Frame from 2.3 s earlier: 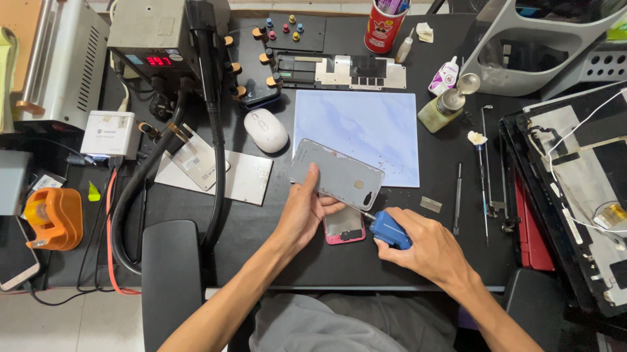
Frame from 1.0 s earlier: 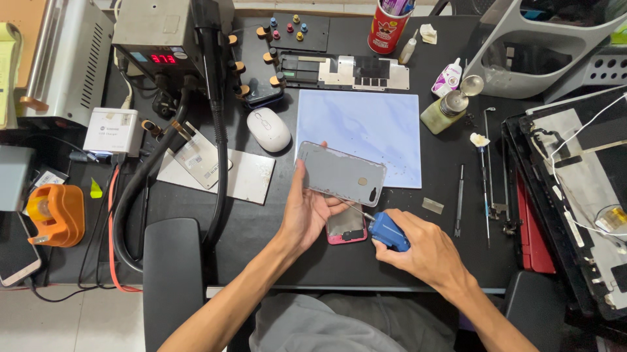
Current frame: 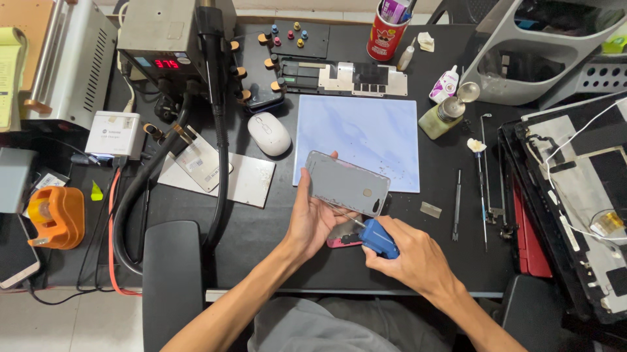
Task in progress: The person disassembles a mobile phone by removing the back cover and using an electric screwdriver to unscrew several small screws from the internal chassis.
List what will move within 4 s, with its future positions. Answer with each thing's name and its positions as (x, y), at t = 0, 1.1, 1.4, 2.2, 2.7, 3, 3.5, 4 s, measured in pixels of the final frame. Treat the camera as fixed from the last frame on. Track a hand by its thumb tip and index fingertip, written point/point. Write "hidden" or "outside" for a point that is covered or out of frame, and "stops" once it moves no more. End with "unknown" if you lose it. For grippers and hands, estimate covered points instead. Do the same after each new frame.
grey phone back cover: (347, 184) (328, 170) (329, 170) (322, 176) (304, 160) (301, 167) stops
blue electric screwdriver: (382, 241) (417, 225) (428, 223) (406, 229) (402, 232) (400, 235) (394, 238) (396, 239)
left hand: (300, 169)/(337, 153) (325, 174)/(323, 148) (326, 183)/(315, 146) (313, 173)/(321, 158) (292, 161)/(302, 143) (295, 161)/(324, 174) stops
right hand: (368, 251)/(376, 220) (403, 223)/(405, 204) (417, 214)/(415, 201) (390, 240)/(392, 217) (386, 243)/(396, 211) (387, 247)/(392, 216) (383, 252)/(386, 222) (386, 253)/(388, 219)

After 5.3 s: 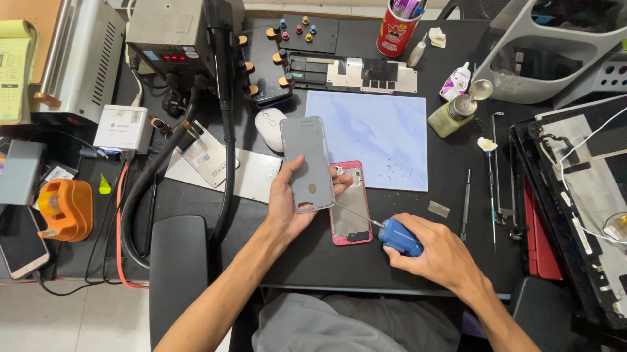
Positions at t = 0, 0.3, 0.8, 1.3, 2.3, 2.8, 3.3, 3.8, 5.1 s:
grey phone back cover: (307, 164) (312, 166) (337, 181) (355, 202) (444, 239) stops
blue electric screwdriver: (403, 239) (410, 233) (413, 236) (420, 235) (417, 242) (427, 241) (467, 232) (468, 231) (461, 234)
left hand: (298, 155)/(331, 167) (302, 157)/(332, 164) (331, 174)/(357, 176) (357, 207)/(365, 193) (348, 193)/(346, 196) (346, 193)/(347, 199) (342, 173)/(342, 174) (396, 181)/(393, 173) (400, 191)/(388, 190)
right hand: (390, 251)/(394, 222) (394, 245)/(397, 221) (400, 242)/(397, 221) (412, 233)/(400, 209) (402, 248)/(397, 234) (410, 252)/(407, 227) (454, 234)/(445, 222) (449, 230)/(446, 219) (446, 247)/(441, 226)

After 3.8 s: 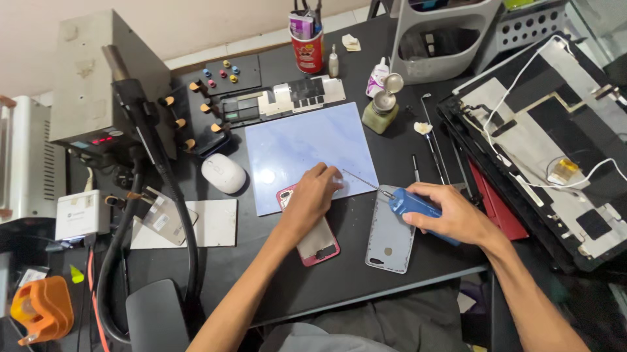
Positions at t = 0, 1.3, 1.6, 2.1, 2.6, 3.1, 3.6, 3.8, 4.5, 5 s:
grey phone back cover: (391, 230) (391, 230) (391, 230) (391, 230) (340, 193) (262, 186) (265, 185) (264, 184) (258, 183) (256, 182)
blue electric screwdriver: (422, 214) (415, 220) (419, 220) (438, 210) (401, 223) (384, 218) (381, 216) (381, 217) (377, 224) (373, 231)
left hand: (343, 186)/(338, 179) (337, 199)/(327, 201) (323, 196)/(314, 195) (332, 176)/(341, 169) (363, 210)/(359, 172) (276, 189)/(292, 178) (280, 191)/(290, 182) (280, 190)/(291, 183) (273, 188)/(287, 182) (271, 187)/(284, 181)
right hand: (403, 219)/(401, 208) (402, 237)/(397, 217) (414, 240)/(403, 216) (442, 205)/(413, 194) (404, 208)/(376, 198) (369, 231)/(374, 200) (369, 226)/(375, 199) (368, 228)/(374, 200) (365, 236)/(371, 204) (362, 245)/(367, 212)

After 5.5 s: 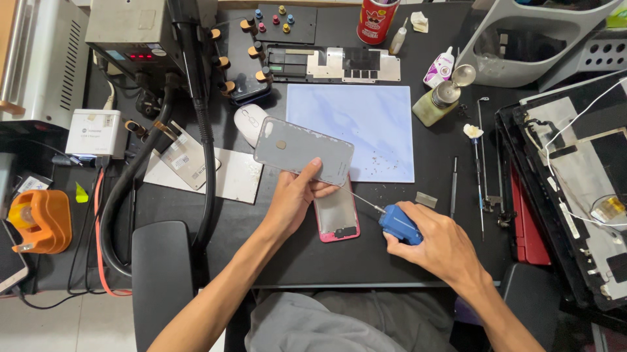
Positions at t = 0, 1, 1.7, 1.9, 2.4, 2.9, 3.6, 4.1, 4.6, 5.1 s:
grey phone back cover: (304, 152) (319, 163) (325, 165) (326, 166) (326, 166) (276, 131) (412, 190) (443, 182) stops
blue electric screwdriver: (403, 226) (417, 216) (420, 215) (418, 215) (419, 216) (430, 208) (452, 211) (475, 190) (479, 195) (440, 206)
pink phone chassis: (335, 200) (335, 200) (335, 200) (335, 200) (335, 200) (335, 200) (335, 200) (335, 200) (347, 222) (324, 201)
left hand: (316, 160)/(325, 156) (329, 170)/(345, 169) (333, 174)/(347, 172) (334, 176)/(348, 173) (335, 175)/(348, 173) (287, 144)/(299, 141) (378, 201)/(376, 194) (321, 205)/(361, 192) (328, 218)/(346, 215) (324, 201)/(338, 175)
right hand: (389, 237)/(398, 206) (399, 223)/(413, 201) (401, 223)/(415, 200) (401, 223)/(413, 202) (403, 224)/(414, 201) (413, 213)/(422, 197) (428, 208)/(438, 191) (459, 192)/(480, 175) (463, 197)/(486, 175) (416, 205)/(431, 190)

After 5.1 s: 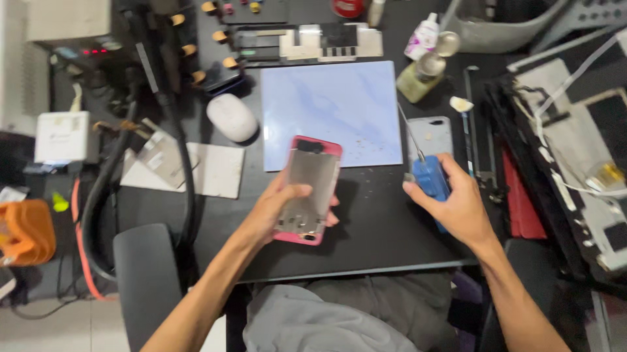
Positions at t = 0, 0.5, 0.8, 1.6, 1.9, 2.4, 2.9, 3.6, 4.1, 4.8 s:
blue electric screwdriver: (433, 188) (381, 221) (383, 219) (391, 213) (390, 214) (390, 215) (385, 221) (385, 223) stops
left hand: (307, 191)/(322, 162) (296, 165)/(338, 184) (308, 169)/(337, 190) (310, 175)/(333, 157) (310, 172)/(337, 161) (309, 173)/(334, 158) (307, 171)/(331, 156) (306, 171)/(329, 157) stops
right hand: (408, 187)/(424, 171) (368, 233)/(370, 202) (369, 229)/(375, 200) (373, 222)/(384, 193) (373, 222)/(385, 194) (371, 223)/(383, 197) (368, 228)/(378, 201) (370, 232)/(377, 204) (367, 239)/(374, 211) (368, 237)/(375, 211)

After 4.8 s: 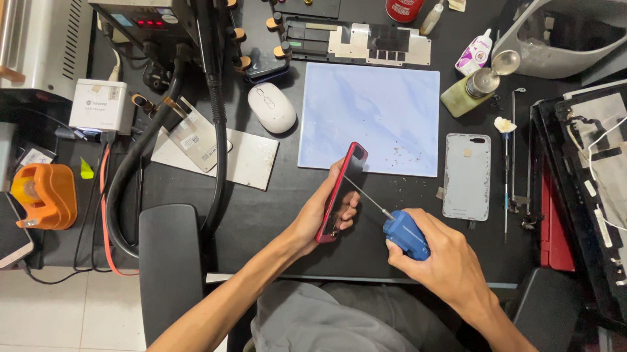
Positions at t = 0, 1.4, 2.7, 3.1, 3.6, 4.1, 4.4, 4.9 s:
blue electric screwdriver: (409, 237) (380, 273) (382, 264) (381, 266) (401, 256) (414, 249) (415, 258) (443, 245)
pink phone chassis: (342, 193) (324, 186) (337, 197) (337, 195) (351, 200) (354, 205) (372, 231) (406, 225)
left hand: (333, 168)/(354, 155) (307, 169)/(337, 179) (320, 180)/(332, 156) (319, 178)/(341, 170) (324, 168)/(375, 208) (335, 176)/(383, 193) (381, 231)/(397, 201) (411, 162)/(409, 166)
right hand: (391, 245)/(401, 219) (362, 276)/(370, 265) (364, 264)/(373, 253) (364, 268)/(370, 253) (384, 252)/(388, 235) (398, 248)/(394, 225) (413, 248)/(380, 230) (438, 236)/(405, 218)

